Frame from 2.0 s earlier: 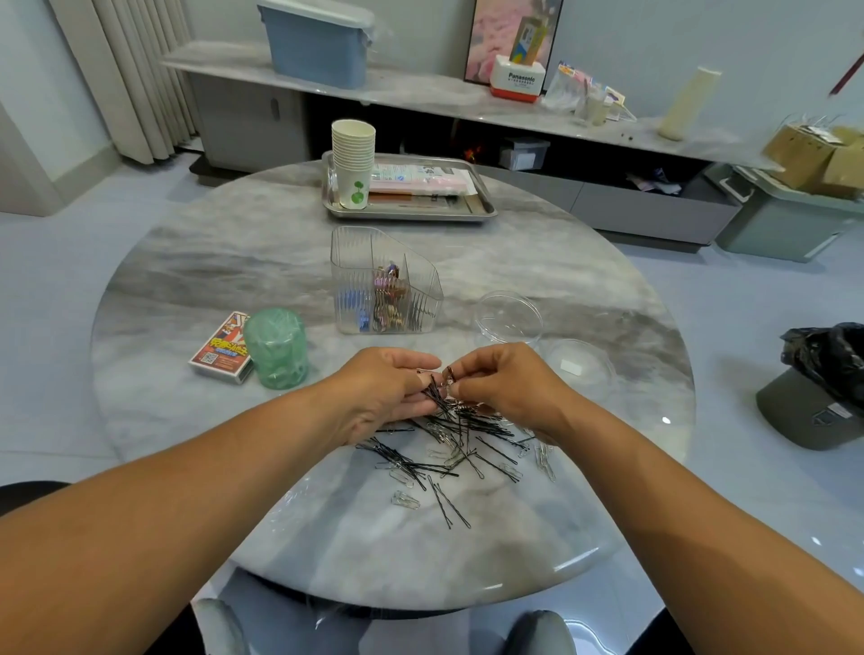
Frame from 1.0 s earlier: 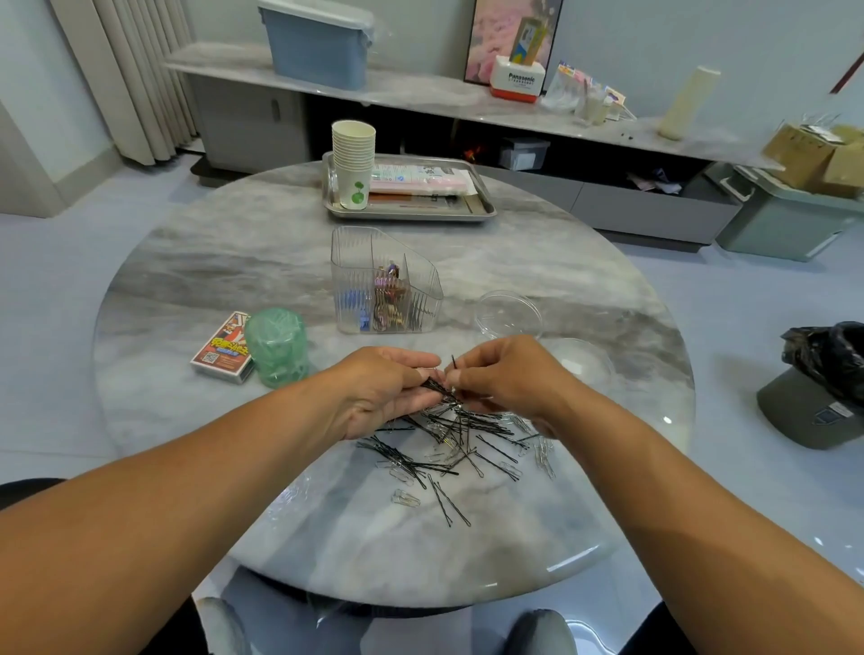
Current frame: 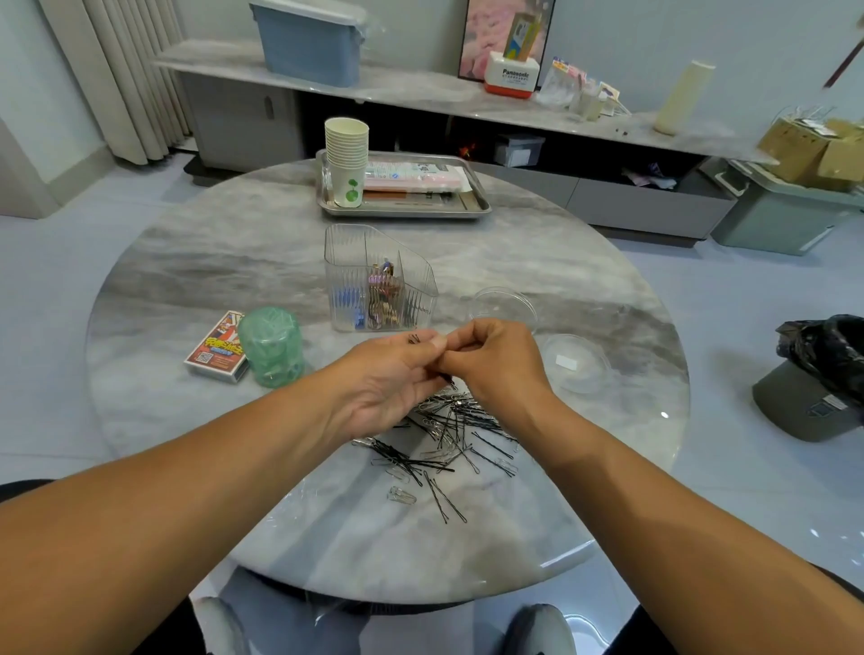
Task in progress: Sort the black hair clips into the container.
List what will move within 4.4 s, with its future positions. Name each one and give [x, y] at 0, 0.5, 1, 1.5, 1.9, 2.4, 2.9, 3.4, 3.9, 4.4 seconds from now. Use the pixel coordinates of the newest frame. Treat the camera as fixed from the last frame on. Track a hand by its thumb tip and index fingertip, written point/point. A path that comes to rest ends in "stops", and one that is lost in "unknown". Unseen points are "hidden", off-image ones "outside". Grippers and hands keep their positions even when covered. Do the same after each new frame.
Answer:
bunch of black hair clips: [427, 357] [401, 373] [398, 379] [398, 387] [415, 394] [390, 378] [373, 389] [371, 403] [387, 387] [413, 399]
left hand: [447, 345]/[458, 343] [409, 353]/[424, 348] [415, 348]/[420, 357] [395, 328]/[436, 372] [405, 322]/[461, 386] [405, 327]/[421, 361] [381, 358]/[398, 350] [392, 342]/[408, 352] [392, 336]/[414, 363] [412, 335]/[447, 383]
right hand: [430, 359]/[441, 352] [479, 432]/[478, 406] [496, 427]/[494, 427] [487, 425]/[505, 418] [429, 380]/[448, 389] [472, 448]/[466, 411] [467, 441]/[451, 416] [487, 441]/[472, 419] [474, 431]/[482, 421] [425, 389]/[435, 393]

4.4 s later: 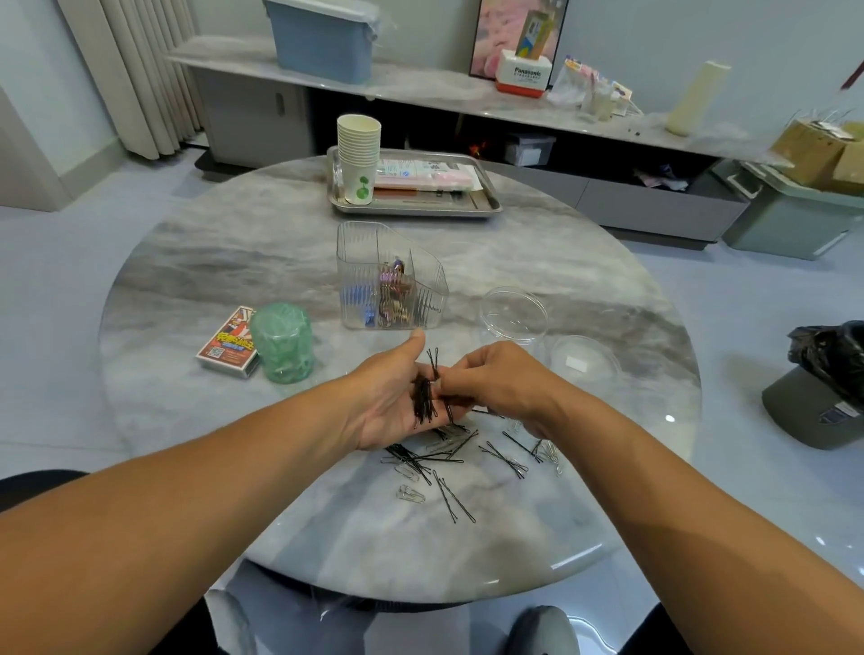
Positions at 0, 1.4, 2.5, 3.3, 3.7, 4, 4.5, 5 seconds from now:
bunch of black hair clips: [423, 398] [408, 395] [404, 394] [412, 393] [414, 388] [412, 372] [386, 365] [390, 371]
left hand: [423, 334]/[457, 383] [418, 334]/[442, 373] [429, 346]/[430, 375] [444, 362]/[449, 366] [437, 354]/[455, 356] [423, 338]/[437, 344] [402, 345]/[414, 341] [410, 345]/[422, 346]
right hand: [435, 389]/[445, 393] [468, 373]/[477, 380] [500, 423]/[512, 416] [439, 384]/[448, 383] [444, 394]/[444, 375] [471, 380]/[476, 378] [496, 414]/[499, 419] [470, 389]/[470, 387]

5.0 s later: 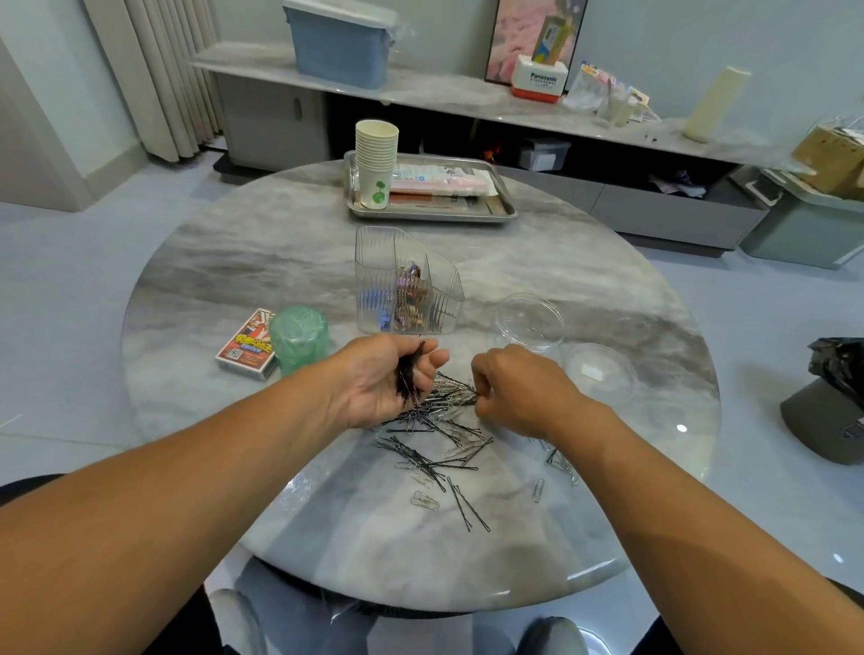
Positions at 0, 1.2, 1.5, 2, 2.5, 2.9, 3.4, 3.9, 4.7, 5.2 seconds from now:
bunch of black hair clips: [406, 375] [425, 396] [413, 362] [419, 352] [424, 361] [441, 374] [434, 369] [430, 368] [429, 371] [418, 349]
left hand: [426, 349]/[439, 351] [423, 323]/[458, 371] [411, 315]/[434, 342] [404, 305]/[432, 324] [426, 313]/[467, 333] [431, 320]/[499, 345] [414, 306]/[477, 344] [440, 309]/[463, 338] [404, 309]/[463, 350] [409, 296]/[453, 330]
right hand: [485, 395]/[485, 394] [439, 364]/[450, 333] [443, 335]/[456, 357] [424, 372]/[444, 375] [422, 362]/[432, 361] [444, 358]/[439, 360] [457, 339]/[458, 348] [475, 325]/[479, 334] [447, 338]/[447, 337] [416, 394]/[427, 381]

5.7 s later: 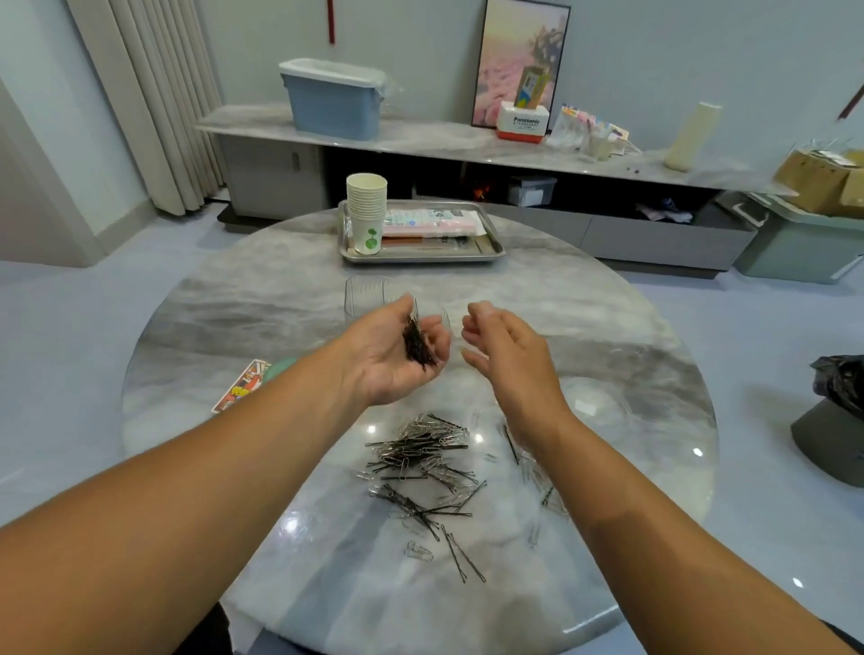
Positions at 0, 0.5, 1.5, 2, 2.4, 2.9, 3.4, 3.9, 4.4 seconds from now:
bunch of black hair clips: [417, 343] [426, 301] [433, 348] stops
bunch of black hair clips: [423, 467] [423, 467] [423, 467] [437, 463] [447, 461] [440, 448] [422, 458] [438, 451] [431, 452]
left hand: [411, 300]/[439, 322] [429, 247]/[439, 289] [442, 258]/[428, 291] [454, 466]/[428, 390] [494, 528]/[473, 434] [450, 446]/[422, 393] [375, 495]/[381, 426] [397, 461]/[387, 447] [386, 424]/[382, 424]
right hand: [478, 306]/[461, 319] [450, 270]/[423, 292] [450, 304]/[448, 315] [525, 402]/[507, 402] unknown

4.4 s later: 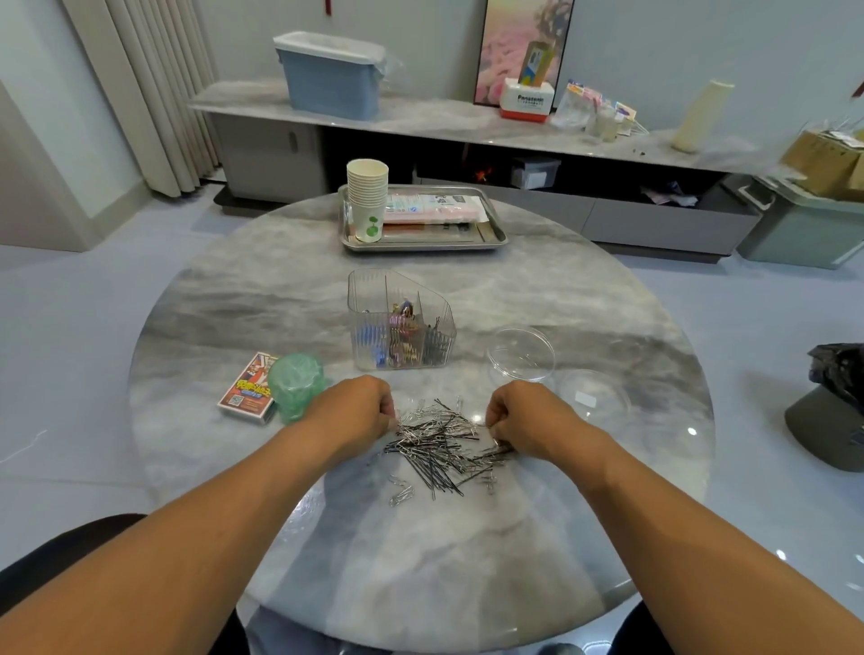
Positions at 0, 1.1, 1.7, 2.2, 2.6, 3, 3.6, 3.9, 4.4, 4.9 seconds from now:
bunch of black hair clips: [432, 448] [432, 448] [443, 450] [436, 440] [445, 439] [447, 442] [464, 419] [446, 420] [434, 415] [436, 427]
left hand: [390, 419]/[386, 421] [409, 424]/[401, 419] [419, 459]/[424, 424] [417, 434]/[411, 429] [419, 429]/[414, 422] [424, 415]/[414, 416] [438, 387]/[443, 387] [446, 383]/[468, 406] [456, 403]/[465, 408] [452, 432]/[469, 429]
right hand: [506, 431]/[493, 432] [490, 432]/[478, 420] [481, 432]/[482, 431] [433, 468]/[452, 426] [478, 445]/[475, 432] [477, 443]/[482, 437] [457, 410]/[472, 417] [439, 405]/[444, 410] [457, 399]/[442, 388] [446, 395]/[446, 391]

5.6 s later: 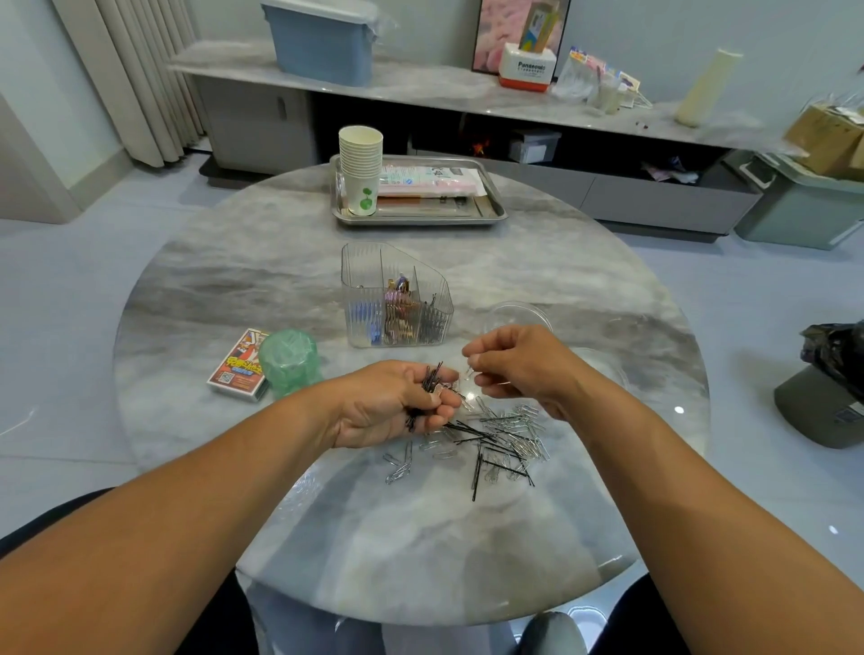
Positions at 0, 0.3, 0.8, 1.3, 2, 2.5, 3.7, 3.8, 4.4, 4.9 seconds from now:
bunch of black hair clips: [423, 396] [421, 378] [425, 390] [428, 395] [412, 386] [397, 376] [393, 385] [392, 381] [400, 393] [392, 377]
left hand: [441, 406]/[458, 384] [402, 310]/[451, 365] [424, 326]/[461, 386] [441, 418]/[461, 398] [425, 405]/[441, 380] [401, 328]/[423, 359] [390, 326]/[424, 371] [386, 324]/[422, 368] [392, 327]/[438, 380] [376, 305]/[426, 352]
right hand: [473, 364]/[468, 359] [484, 375]/[485, 380] [437, 393]/[445, 384] [444, 399]/[447, 388] [503, 404]/[487, 404] [479, 415]/[481, 412] [488, 433]/[485, 432] [491, 420]/[488, 422] [411, 385]/[420, 397] [382, 423]/[381, 343]

